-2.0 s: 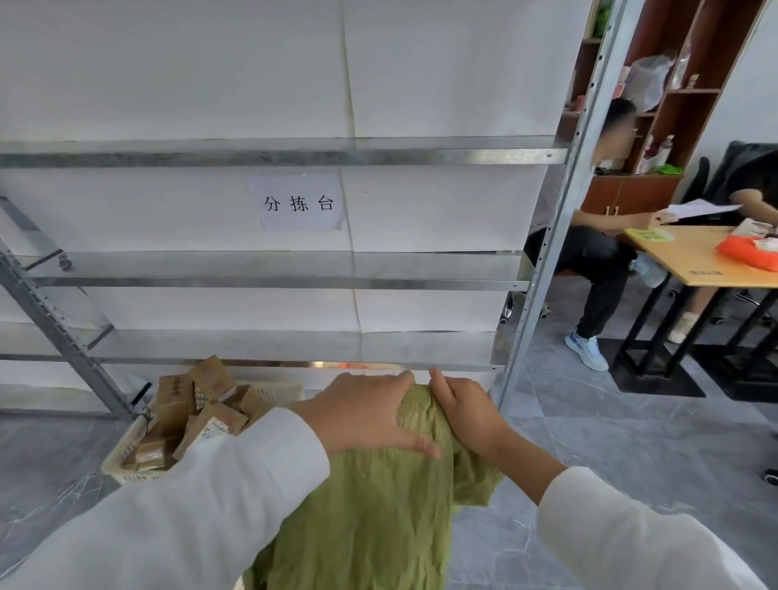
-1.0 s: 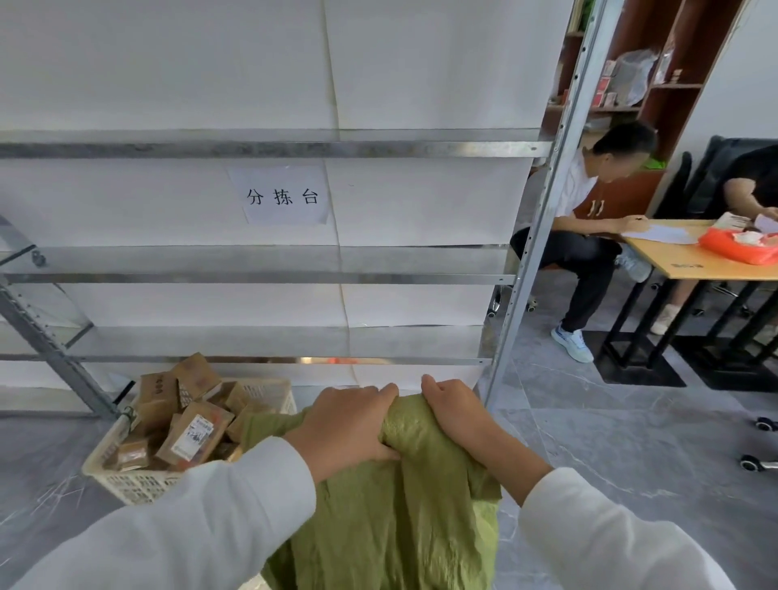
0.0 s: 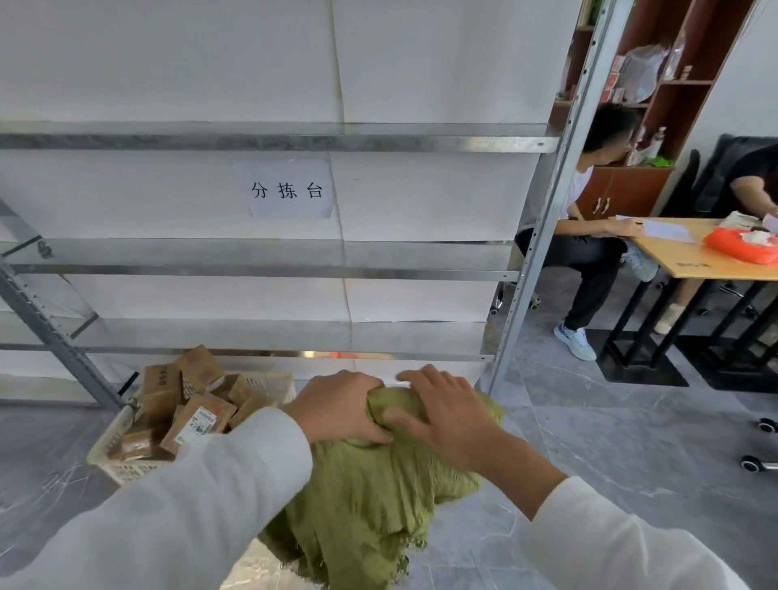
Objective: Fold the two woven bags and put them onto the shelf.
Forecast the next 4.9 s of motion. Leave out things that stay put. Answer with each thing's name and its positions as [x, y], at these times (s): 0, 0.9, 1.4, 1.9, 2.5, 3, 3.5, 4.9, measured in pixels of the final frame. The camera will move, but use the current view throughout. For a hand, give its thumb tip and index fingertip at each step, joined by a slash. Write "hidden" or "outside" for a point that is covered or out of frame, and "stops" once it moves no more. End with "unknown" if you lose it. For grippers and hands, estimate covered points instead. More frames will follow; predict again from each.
large olive-green woven bag: [371, 480] [378, 474] [404, 466] [434, 446] [427, 358] [422, 259] [414, 237] [421, 255]
left hand: [399, 438]/[387, 402] [399, 437]/[386, 400] [415, 477]/[426, 366] [427, 471]/[468, 378] [409, 351]/[436, 294] [405, 242]/[395, 225] [391, 199]/[411, 213] [425, 224]/[417, 215]
right hand: [386, 409]/[399, 382] [403, 478]/[392, 370] [418, 428]/[424, 414] [452, 404]/[448, 408] [425, 308]/[427, 319] [409, 216]/[418, 222] [418, 222]/[417, 203] [431, 242]/[438, 213]

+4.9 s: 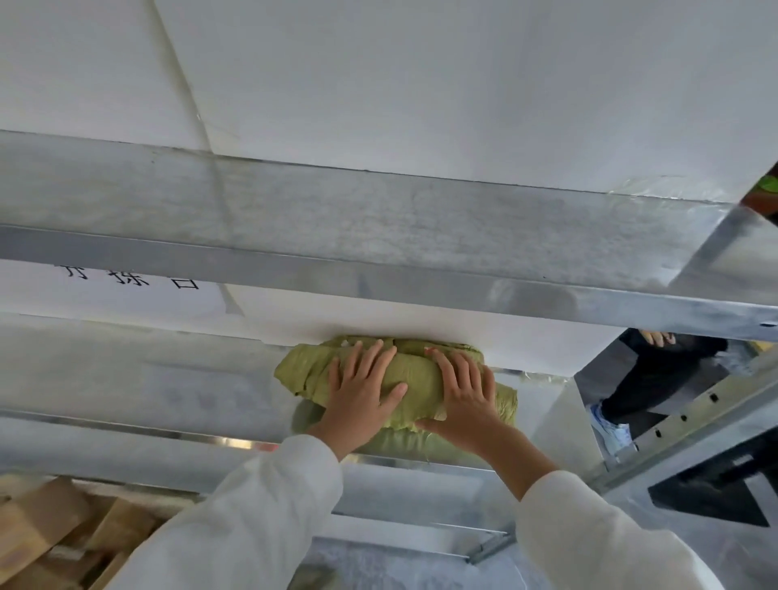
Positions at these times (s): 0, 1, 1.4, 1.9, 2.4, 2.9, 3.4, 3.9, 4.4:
large olive-green woven bag: [401, 383] [416, 432] stops
frayed gray-green woven bag: [314, 578] [314, 578] [314, 578] outside outside [270, 586] [335, 455] outside outside
left hand: [403, 382]/[392, 347] outside outside outside outside outside [264, 537]/[271, 509] outside outside
right hand: [413, 416]/[436, 346] outside/[296, 562] outside outside outside outside [341, 478]/[348, 469] outside outside

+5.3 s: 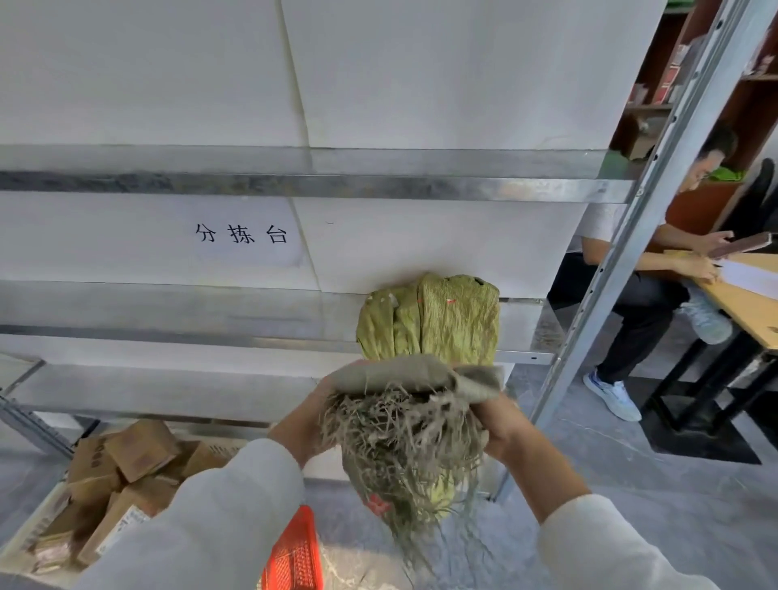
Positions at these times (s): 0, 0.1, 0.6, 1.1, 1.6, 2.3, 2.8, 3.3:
large olive-green woven bag: [432, 326] [432, 326] [432, 326] [432, 326] [432, 326] [432, 326] [432, 326] [425, 371]
frayed gray-green woven bag: [411, 426] [410, 411] [387, 401] [327, 320] [332, 329] [316, 308] [311, 312] [311, 312]
left hand: [369, 381]/[382, 393] [357, 351]/[386, 369] [363, 378]/[363, 366] [302, 297]/[293, 284] [308, 322]/[326, 292] [311, 301]/[325, 287] [391, 441]/[378, 428] [410, 446]/[393, 430]
right hand: [446, 383]/[433, 394] [450, 379]/[451, 383] [435, 366]/[418, 370] [329, 301]/[353, 291] [333, 307]/[347, 299] [428, 356]/[431, 369] [459, 429]/[489, 415] [435, 437]/[436, 432]

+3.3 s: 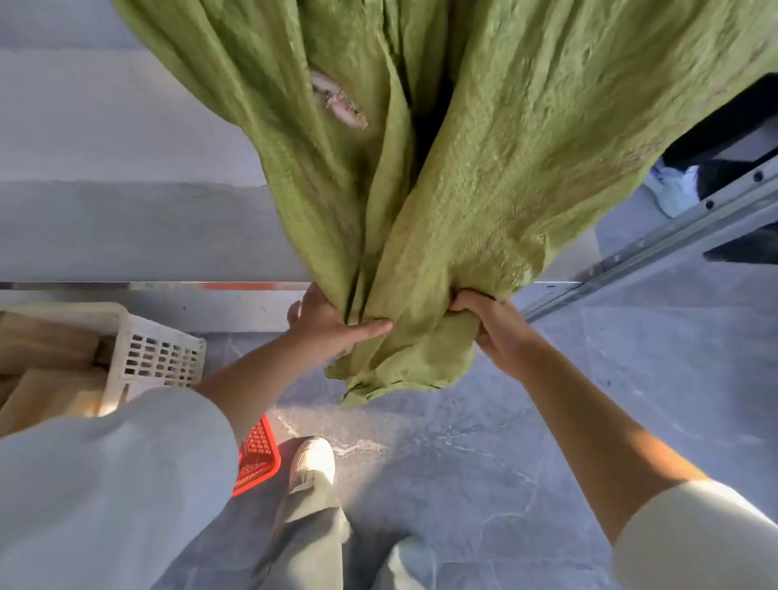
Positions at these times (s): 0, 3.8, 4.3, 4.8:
large olive-green woven bag: [432, 146] outside outside outside
left hand: [392, 328]/[354, 286] outside outside outside
right hand: [446, 305]/[446, 290] outside outside outside

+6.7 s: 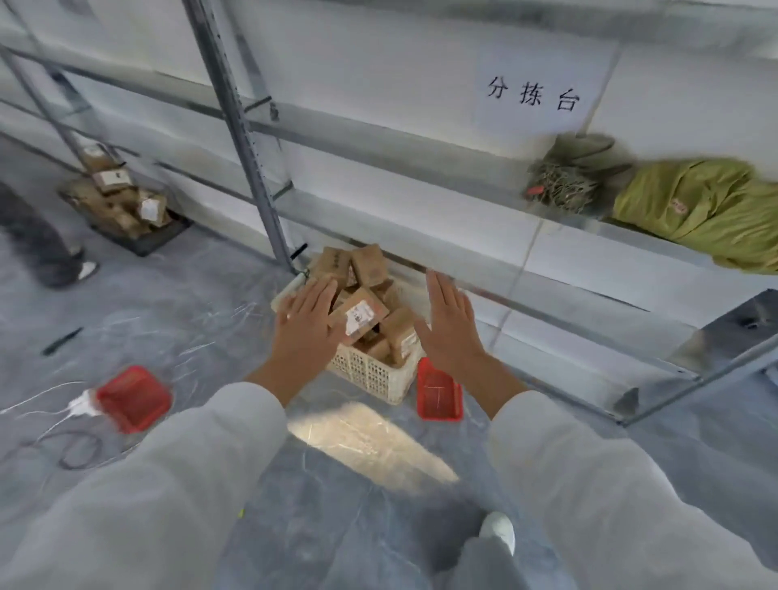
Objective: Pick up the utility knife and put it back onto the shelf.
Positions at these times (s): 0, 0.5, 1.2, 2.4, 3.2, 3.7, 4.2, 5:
lime-green utility knife: hidden [240, 490] [240, 490] [247, 486] [247, 490] [247, 463] [235, 246] [336, 96]
left hand: [342, 313]/[333, 281] [226, 345]/[214, 319] [133, 352]/[134, 329] [224, 486]/[225, 473] [230, 469]/[231, 455] [212, 456]/[216, 441] [200, 245]/[203, 222] [305, 92]/[307, 60]
right hand: [416, 309]/[432, 269] [302, 333]/[312, 299] [178, 336]/[194, 310] [236, 497]/[251, 489] [247, 496]/[257, 489] [243, 472]/[241, 473] [229, 258]/[228, 262] [335, 95]/[333, 102]

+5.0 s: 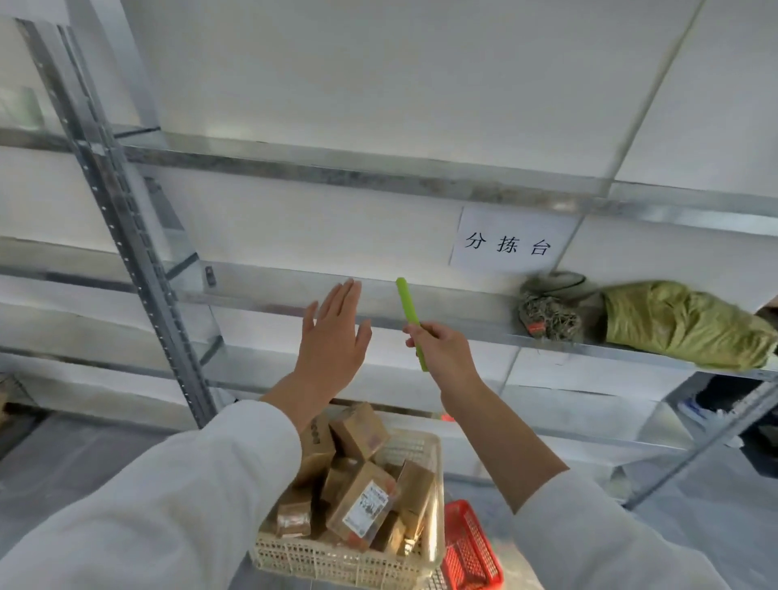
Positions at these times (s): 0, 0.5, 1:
lime-green utility knife: [412, 322] [404, 266] [384, 284]
left hand: [363, 319]/[355, 280] [364, 284]/[361, 263] [354, 284]/[354, 269]
right hand: [412, 323]/[405, 328] [410, 282]/[410, 291] [388, 296]/[393, 301]

